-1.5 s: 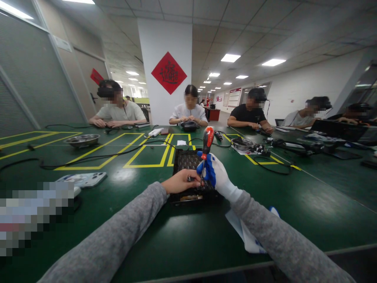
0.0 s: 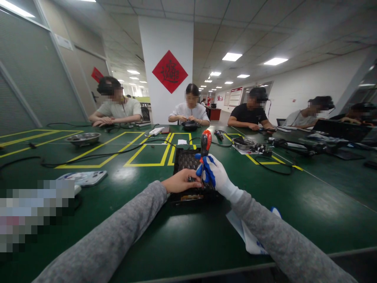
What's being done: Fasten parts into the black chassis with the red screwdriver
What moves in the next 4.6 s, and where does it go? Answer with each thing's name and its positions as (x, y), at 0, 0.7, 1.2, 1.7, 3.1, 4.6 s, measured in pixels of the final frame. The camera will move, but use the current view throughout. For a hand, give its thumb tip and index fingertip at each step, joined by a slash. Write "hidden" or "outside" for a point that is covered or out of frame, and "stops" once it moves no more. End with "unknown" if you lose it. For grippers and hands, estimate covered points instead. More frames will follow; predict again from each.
red and black screwdriver: (205, 149) (205, 150) (203, 150) (208, 149) (218, 148) (219, 148)
left hand: (202, 186)/(203, 187) (203, 186)/(205, 188) (203, 185)/(206, 187) (202, 184)/(205, 187) (202, 186)/(202, 182) (201, 181)/(201, 179)
right hand: (207, 157)/(199, 157) (207, 157)/(199, 157) (208, 157)/(200, 156) (207, 156)/(202, 155) (219, 153)/(214, 149) (219, 154)/(213, 150)

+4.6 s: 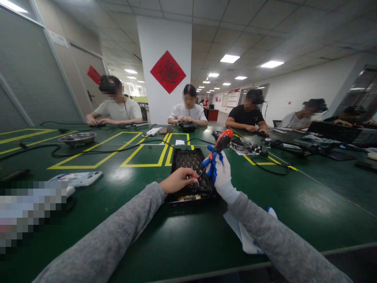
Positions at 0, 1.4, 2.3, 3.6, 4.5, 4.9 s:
red and black screwdriver: (217, 149) (205, 151) (206, 151) (209, 149) (210, 148) (206, 148)
left hand: (198, 181)/(199, 180) (193, 171)/(198, 187) (195, 173)/(198, 189) (197, 174)/(199, 189) (201, 187)/(202, 187) (201, 187)/(201, 186)
right hand: (217, 154)/(211, 150) (206, 159)/(200, 157) (206, 158)/(200, 157) (210, 156)/(204, 155) stops

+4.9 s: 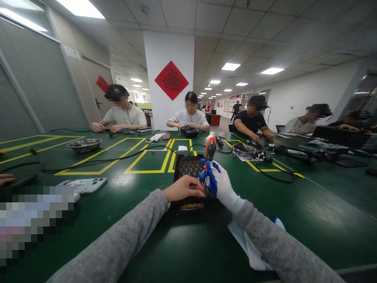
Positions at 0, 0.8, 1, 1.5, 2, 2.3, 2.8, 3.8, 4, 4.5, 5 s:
left hand: (205, 196)/(204, 194) (205, 193)/(208, 193) (205, 194)/(205, 193) (206, 196)/(205, 196) (206, 191)/(204, 194) (206, 187)/(199, 200) (206, 191)/(203, 192) (206, 194)/(205, 194) (204, 193)/(204, 194) (205, 195)/(206, 197) (205, 194)/(206, 197)

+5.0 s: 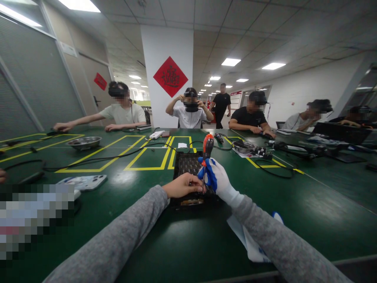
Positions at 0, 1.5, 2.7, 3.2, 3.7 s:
red and black screwdriver: (207, 153) (209, 150) (165, 167) stops
black chassis: (195, 179) (195, 179) (239, 169) (276, 178) (276, 177)
left hand: (204, 190)/(205, 193) (195, 167)/(197, 181) (165, 172)/(162, 178) stops
right hand: (210, 160)/(203, 161) (207, 154)/(202, 156) (250, 161)/(250, 161) (288, 172)/(287, 174) (282, 180)/(285, 179)

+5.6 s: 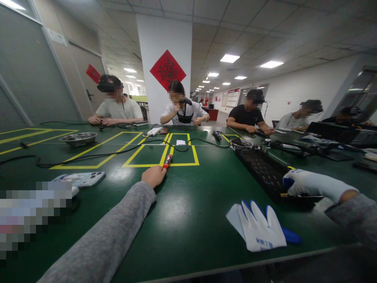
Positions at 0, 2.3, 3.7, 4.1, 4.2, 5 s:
black chassis: (271, 174) (271, 174) (271, 174) (273, 174) (271, 175) (196, 181)
small brass-colored metal part: (286, 195) (265, 170) stops
right hand: (292, 191)/(287, 186) (281, 175)/(281, 174) (274, 187)/(271, 182) (283, 169)/(287, 168) (285, 172)/(288, 172) (212, 172)/(214, 175)

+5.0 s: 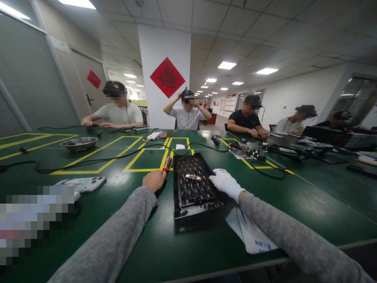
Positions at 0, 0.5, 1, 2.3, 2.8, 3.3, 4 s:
red and black screwdriver: (167, 166) (166, 164) (180, 150) hidden hidden (208, 171) (208, 171)
small brass-colored metal part: (193, 178) (193, 178) (193, 178) (189, 175) (193, 168) (185, 201) (186, 204)
left hand: (166, 171)/(162, 179) (166, 170)/(163, 178) (178, 162)/(174, 172) (172, 174)/(174, 164) stops
right hand: (211, 176)/(213, 179) (217, 162)/(216, 168) (210, 164)/(207, 166) (189, 170)/(193, 166) (191, 165)/(192, 169) (188, 196)/(187, 194) (190, 202)/(189, 199)

